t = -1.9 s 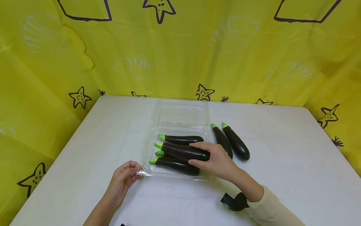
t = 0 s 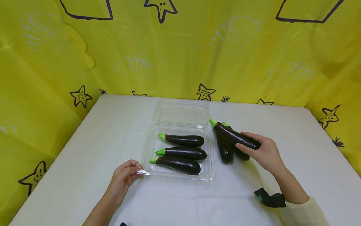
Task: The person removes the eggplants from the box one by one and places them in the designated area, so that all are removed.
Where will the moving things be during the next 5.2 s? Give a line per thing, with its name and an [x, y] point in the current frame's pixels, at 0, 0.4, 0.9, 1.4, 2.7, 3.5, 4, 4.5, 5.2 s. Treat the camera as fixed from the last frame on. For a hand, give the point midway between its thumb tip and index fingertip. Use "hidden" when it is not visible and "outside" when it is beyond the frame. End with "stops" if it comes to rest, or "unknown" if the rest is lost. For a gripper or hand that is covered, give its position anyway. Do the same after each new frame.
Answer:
dark purple eggplant with green stem: [236, 136] [242, 134] [248, 132] [248, 134] [246, 138] [244, 138] [244, 138] [245, 138] [248, 137]
right hand: [243, 139] [249, 137] [255, 135] [255, 136] [253, 139] [251, 139] [252, 139] [254, 138] [259, 136]

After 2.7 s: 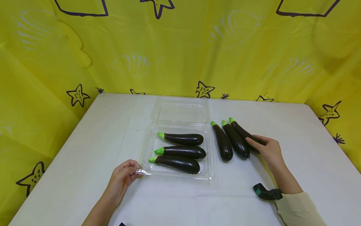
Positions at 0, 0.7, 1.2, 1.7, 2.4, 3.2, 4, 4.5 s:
dark purple eggplant with green stem: [246, 136] [244, 136] [243, 137] [245, 136] [247, 135] [257, 130] stops
right hand: [253, 137] [251, 137] [252, 137] [254, 136] [259, 134] [246, 130] [231, 137] [209, 149]

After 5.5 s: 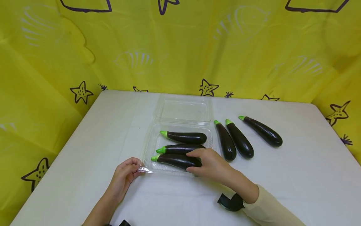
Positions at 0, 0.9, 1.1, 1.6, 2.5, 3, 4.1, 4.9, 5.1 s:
dark purple eggplant with green stem: [178, 161] [176, 162] [176, 161] [182, 146] [257, 115] [275, 121] [267, 130] [262, 134] [261, 135]
right hand: [190, 162] [187, 164] [187, 164] [196, 150] [268, 118] [284, 122] [275, 132] [269, 138] [268, 139]

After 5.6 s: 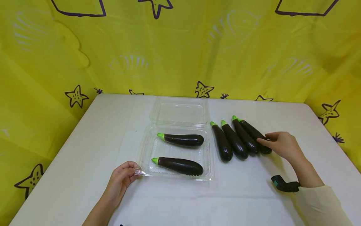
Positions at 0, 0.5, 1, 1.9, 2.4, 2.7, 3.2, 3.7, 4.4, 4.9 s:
dark purple eggplant with green stem: [180, 166] [180, 166] [180, 166] [180, 166] [180, 166] [180, 166] [178, 163] [189, 139] [221, 130] [249, 125]
right hand: [265, 138] [265, 135] [255, 134] [216, 149] [197, 157] [190, 161] [185, 166] [199, 146] [231, 133] [258, 127]

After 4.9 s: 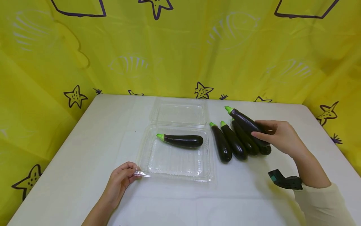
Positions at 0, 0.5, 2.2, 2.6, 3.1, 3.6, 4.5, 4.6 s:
dark purple eggplant with green stem: [249, 126] [264, 126] hidden [266, 135] stops
right hand: [257, 128] [271, 128] unknown

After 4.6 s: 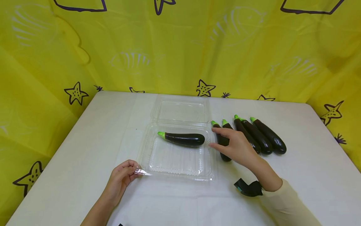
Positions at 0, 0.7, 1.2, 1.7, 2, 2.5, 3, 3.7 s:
dark purple eggplant with green stem: [183, 139] [183, 139] [183, 139] [181, 142] [179, 143] [193, 133] [213, 126] [245, 119]
right hand: [214, 139] [199, 142] [197, 142] [192, 144] [192, 144] [207, 136] [225, 131] [258, 126]

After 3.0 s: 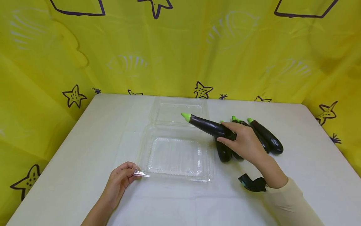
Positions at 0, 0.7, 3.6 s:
dark purple eggplant with green stem: [210, 127] [242, 120] [277, 134]
right hand: [223, 132] [254, 127] [293, 140]

